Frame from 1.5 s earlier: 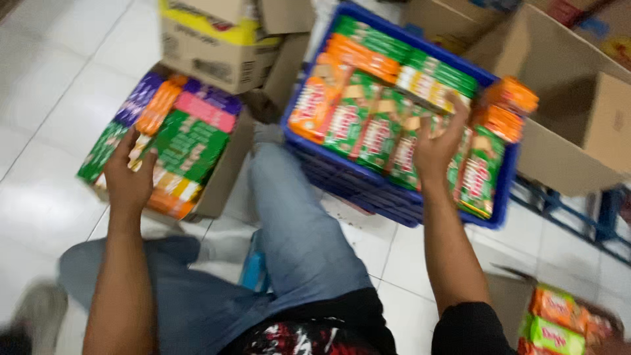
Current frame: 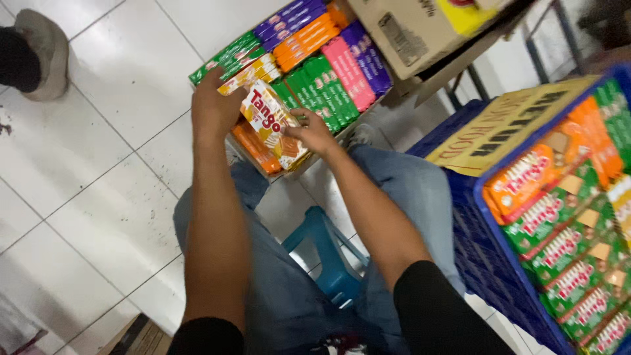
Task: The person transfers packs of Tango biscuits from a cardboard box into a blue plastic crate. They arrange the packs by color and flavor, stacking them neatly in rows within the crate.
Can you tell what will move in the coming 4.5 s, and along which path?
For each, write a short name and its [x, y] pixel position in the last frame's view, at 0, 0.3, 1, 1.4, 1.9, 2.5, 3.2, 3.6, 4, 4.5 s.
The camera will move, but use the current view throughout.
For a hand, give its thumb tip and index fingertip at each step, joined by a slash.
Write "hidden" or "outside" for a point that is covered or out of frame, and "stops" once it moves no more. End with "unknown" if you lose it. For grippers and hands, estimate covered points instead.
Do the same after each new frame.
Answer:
yellow and white Tango packs: [273, 123] [334, 141] [567, 217] outside outside outside outside stops
green Tango packs: [287, 97] [287, 97] [287, 97] [287, 97] [287, 97] [287, 97] [287, 97] [287, 97] [285, 114] [284, 105]
left hand: [246, 93]/[222, 74] [299, 117]/[302, 104] [581, 215]/[580, 161] [582, 197]/[579, 150] [582, 196]/[574, 153] [575, 180]/[579, 141] [265, 104]/[252, 82] [254, 82]/[246, 64] [277, 71]/[267, 52] [254, 88]/[254, 66]
right hand: [284, 133]/[290, 119] [362, 160]/[356, 138] outside/[626, 199] outside outside outside [326, 97]/[322, 82] [282, 140]/[292, 117] [279, 138]/[293, 115] [282, 129]/[302, 104]

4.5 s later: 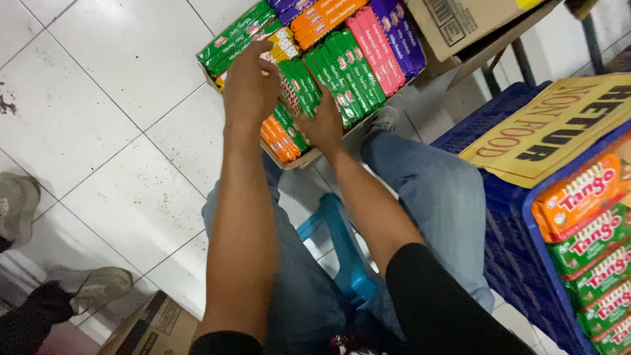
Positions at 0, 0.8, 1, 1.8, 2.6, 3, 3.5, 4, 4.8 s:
green Tango packs: [301, 89] [456, 115] outside outside outside outside outside stops
green Tango packs: [332, 81] [332, 81] [332, 81] [332, 81] [332, 81] [332, 81] [332, 81] [332, 81] [320, 75]
left hand: [270, 78]/[271, 51] [493, 183]/[519, 132] [626, 225]/[609, 148] [617, 241]/[630, 198] [620, 239]/outside [621, 242]/[628, 199] [434, 236]/[414, 197] [302, 155]/[306, 147] [323, 140]/[326, 133]
right hand: [299, 118]/[322, 89] [495, 196]/[540, 123] outside outside outside outside outside [352, 137]/[347, 127] [323, 109]/[331, 90]

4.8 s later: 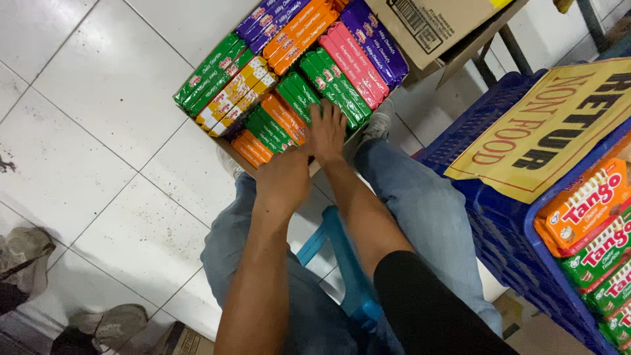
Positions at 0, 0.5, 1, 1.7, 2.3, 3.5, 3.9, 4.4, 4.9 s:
green Tango packs: [301, 97] [298, 103] [439, 153] outside outside outside outside outside outside
left hand: [306, 175]/[308, 166] [292, 172]/[283, 152] [481, 264]/[458, 197] outside outside outside outside [514, 301]/[526, 257] [337, 179]/[342, 148]
right hand: [308, 131]/[312, 113] [312, 131]/[331, 83] [522, 247]/[530, 178] outside outside outside outside [608, 257]/outside [416, 158]/[408, 144]

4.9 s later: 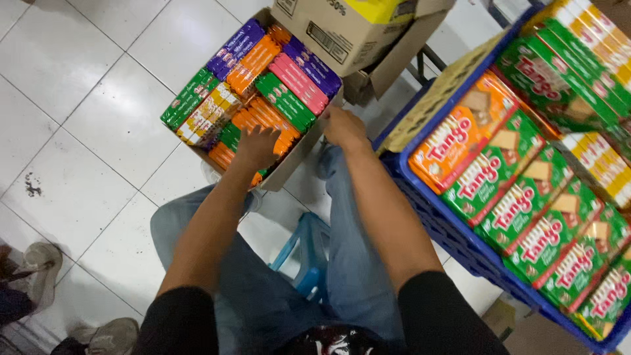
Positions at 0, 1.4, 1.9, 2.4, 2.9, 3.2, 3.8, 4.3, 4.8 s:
green Tango packs: [285, 102] [264, 109] [407, 105] outside outside outside [626, 146] stops
left hand: [280, 161]/[281, 136] [273, 144]/[275, 103] [457, 203]/[502, 132] [463, 194]/[451, 150] [449, 191]/[443, 152] [448, 189]/[444, 151] [450, 187]/[445, 152] [449, 185]/[441, 148] [450, 184]/[440, 146]
right hand: [331, 132]/[326, 124] [285, 151]/[281, 95] [420, 172]/[499, 133] outside outside outside [619, 191]/outside [523, 82]/[566, 29] [510, 65]/[570, 11]

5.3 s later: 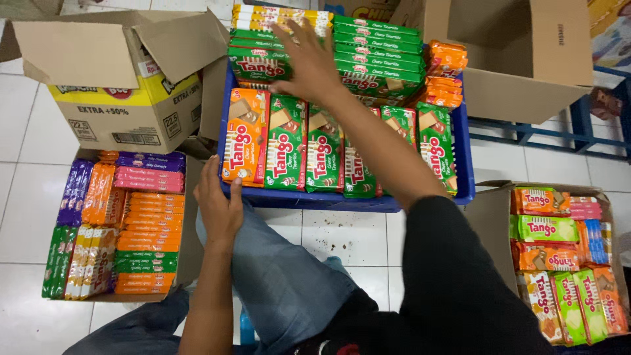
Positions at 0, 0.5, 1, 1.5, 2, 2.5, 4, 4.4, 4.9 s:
pink Tango packs: [150, 180] [150, 180] [150, 180] [150, 180] [150, 180] [150, 180] [124, 183] [120, 210] [74, 222]
left hand: [238, 183]/[217, 162] [238, 183]/[219, 163] [237, 182]/[217, 163] [206, 197]/[187, 179] [166, 286]/[147, 269] [103, 275]/[90, 267] [111, 245]/[104, 238] [94, 257]/[79, 256] [83, 250]/[63, 241]
right hand: [269, 95]/[272, 30] [376, 97]/[368, 53] [374, 95]/[367, 51] [363, 94]/[357, 47] [181, 273]/[153, 261] [141, 239]/[137, 228] [131, 209]/[133, 186] [111, 216]/[124, 207] [104, 245]/[106, 211]

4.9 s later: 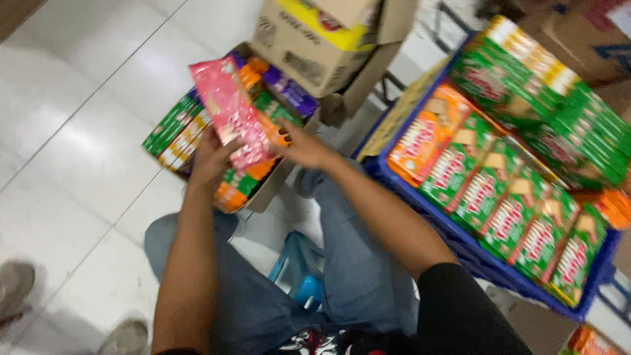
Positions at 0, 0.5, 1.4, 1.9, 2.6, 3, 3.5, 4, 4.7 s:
pink Tango packs: [232, 111] [344, 121] [494, 113] [455, 118] [468, 122] [464, 113] [459, 127] [457, 134] [462, 137]
left hand: [246, 145]/[229, 125] [342, 165]/[335, 109] [492, 126]/[510, 94] [464, 139]/[446, 142] [441, 180]/[452, 125] [420, 173]/[439, 113] [417, 186]/[434, 137] [409, 181]/[430, 141] [369, 189]/[358, 162]
right hand: [269, 153]/[278, 124] [495, 241]/[504, 232] [526, 250]/[529, 248] [514, 245]/[521, 244] [448, 188]/[489, 154] [443, 171]/[481, 137] [432, 185]/[469, 151] [430, 191]/[467, 158] [431, 197]/[472, 159]

